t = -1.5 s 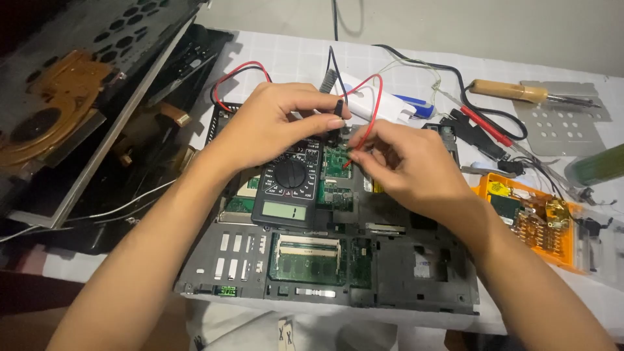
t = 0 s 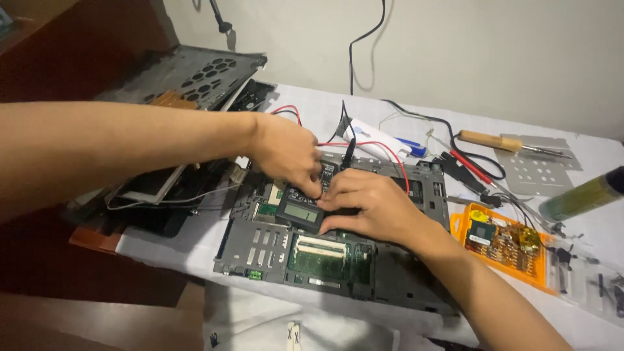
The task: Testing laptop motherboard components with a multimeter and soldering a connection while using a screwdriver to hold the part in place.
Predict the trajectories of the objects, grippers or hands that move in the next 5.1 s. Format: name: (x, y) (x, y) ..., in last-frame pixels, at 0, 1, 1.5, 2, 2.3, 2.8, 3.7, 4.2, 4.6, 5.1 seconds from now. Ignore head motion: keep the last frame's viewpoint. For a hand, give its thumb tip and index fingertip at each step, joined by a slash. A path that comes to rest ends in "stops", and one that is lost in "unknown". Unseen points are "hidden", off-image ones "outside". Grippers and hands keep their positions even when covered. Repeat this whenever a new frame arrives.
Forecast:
black digital multimeter: (308, 198) (307, 198) (310, 199) (311, 189) (303, 188) (302, 194) (331, 189) (424, 166) (390, 164) (377, 190)
red and black test leads: (356, 142) (356, 142) (356, 142) (356, 142) (356, 142) (313, 148) (346, 182) hidden (377, 205) (370, 271)
left hand: (293, 180)/(308, 185) (315, 177)/(302, 185) (313, 180)/(298, 202) (306, 195)/(297, 196) (300, 192)/(295, 168) (293, 191)/(287, 167) (320, 145)/(328, 142) (326, 174)/(342, 172) (338, 189)/(363, 202) (350, 221)/(344, 123)
right hand: (317, 228)/(323, 212) (315, 225)/(321, 210) (316, 226)/(321, 210) (336, 189)/(337, 184) (336, 163)/(351, 145) (376, 157)/(390, 132) (309, 209)/(358, 160) (444, 197)/(456, 169) (432, 192)/(407, 159) (408, 189)/(355, 205)

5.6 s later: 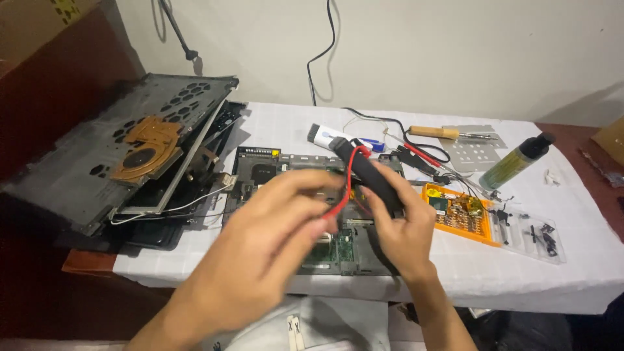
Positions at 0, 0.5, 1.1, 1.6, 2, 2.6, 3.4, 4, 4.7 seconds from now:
black digital multimeter: (369, 175) (382, 167) (339, 185) (341, 180) (349, 174) (361, 175) (359, 186) (381, 169) (368, 160)
red and black test leads: (346, 190) (349, 165) (349, 193) (339, 176) (340, 170) (355, 155) (354, 176) (375, 173) (365, 158)
left hand: (320, 223)/(335, 224) (296, 197)/(306, 216) (336, 198)/(346, 168) (338, 183)/(334, 179) (316, 181)/(313, 179) (336, 154)/(342, 165) (333, 184)/(337, 150) (341, 190)/(336, 192) (327, 160)/(334, 166)
right hand: (366, 191)/(377, 165) (395, 187)/(410, 165) (356, 194)/(331, 208) (367, 175)/(352, 157) (368, 163)/(359, 156) (359, 162)/(339, 170) (363, 182)/(334, 181) (410, 164)/(364, 144) (403, 152)/(350, 144)

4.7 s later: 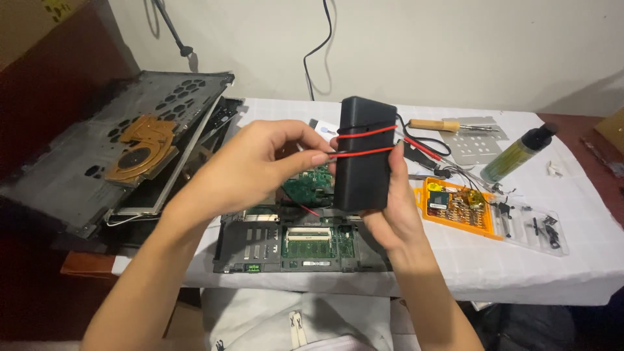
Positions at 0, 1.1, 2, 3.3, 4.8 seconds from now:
black digital multimeter: (365, 154) (344, 163) (454, 136) (391, 156) (376, 160)
red and black test leads: (361, 152) (352, 163) (392, 152) (385, 175) (373, 160)
left hand: (321, 154)/(330, 161) (344, 182)/(347, 175) (265, 174)/(275, 178) (355, 196)/(334, 209) (328, 186)/(339, 173)
right hand: (400, 145)/(346, 138) (358, 171)/(333, 167) (487, 136)/(433, 110) (415, 163)/(377, 166) (394, 171)/(343, 167)

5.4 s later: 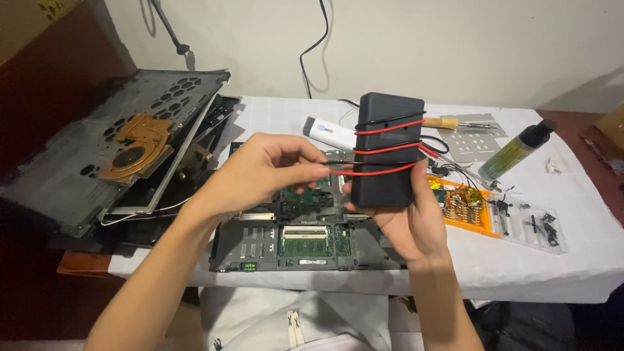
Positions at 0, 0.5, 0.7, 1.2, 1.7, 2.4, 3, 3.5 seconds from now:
black digital multimeter: (386, 150) (371, 175) (360, 167) (371, 160) (379, 171) (473, 181) (537, 224) (566, 173)
red and black test leads: (380, 156) (372, 191) (363, 186) (364, 166) (383, 172) (473, 182) (541, 215) (567, 161)
left hand: (326, 174)/(330, 174) (350, 201)/(349, 159) (348, 199)/(343, 147) (361, 184)/(352, 152) (358, 184)/(383, 167) (450, 178)/(451, 152) (444, 196)/(446, 163) (330, 174)/(332, 155)
right hand: (423, 161)/(364, 154) (396, 167)/(347, 179) (388, 160)/(353, 162) (400, 169)/(357, 151) (412, 171)/(372, 156) (453, 190)/(462, 169) (521, 237)/(518, 211) (554, 167)/(556, 168)

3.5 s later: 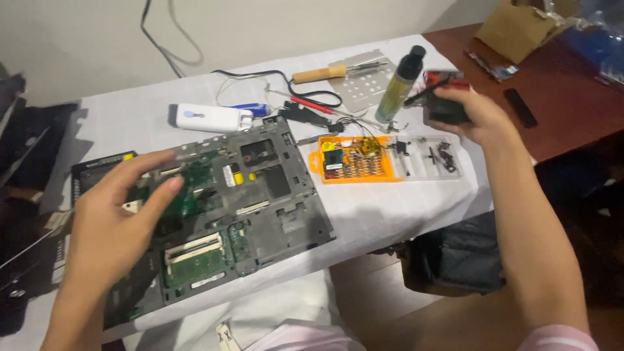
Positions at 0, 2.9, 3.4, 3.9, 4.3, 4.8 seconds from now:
black digital multimeter: (447, 98) (414, 115) stops
red and black test leads: (446, 84) (411, 99) stops
wooden-handled soldering iron: (337, 71) hidden hidden outside outside outside
blue-handled screwdriver: (251, 109) (251, 109) (251, 109) (251, 109) (245, 108) (251, 93)

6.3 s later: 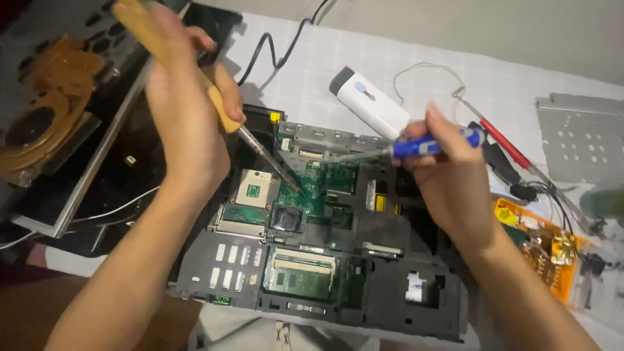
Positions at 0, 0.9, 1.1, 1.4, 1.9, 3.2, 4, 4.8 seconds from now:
wooden-handled soldering iron: (224, 112) (228, 125) (231, 124) (231, 125) (229, 126) (224, 129) stops
blue-handled screwdriver: (414, 148) (408, 168) (408, 168) (402, 173) (395, 177) (391, 180) stops
left hand: (164, 24)/(215, 56) (177, 52)/(214, 85) (179, 54)/(209, 87) (181, 56)/(207, 94) (181, 53)/(199, 91) (190, 58)/(194, 94) (178, 54)/(193, 85) (177, 54)/(195, 84)
right hand: (430, 109)/(420, 132) (415, 141)/(410, 156) (417, 142)/(407, 154) (410, 150)/(399, 161) (399, 156)/(393, 163) (390, 161)/(381, 175) stops

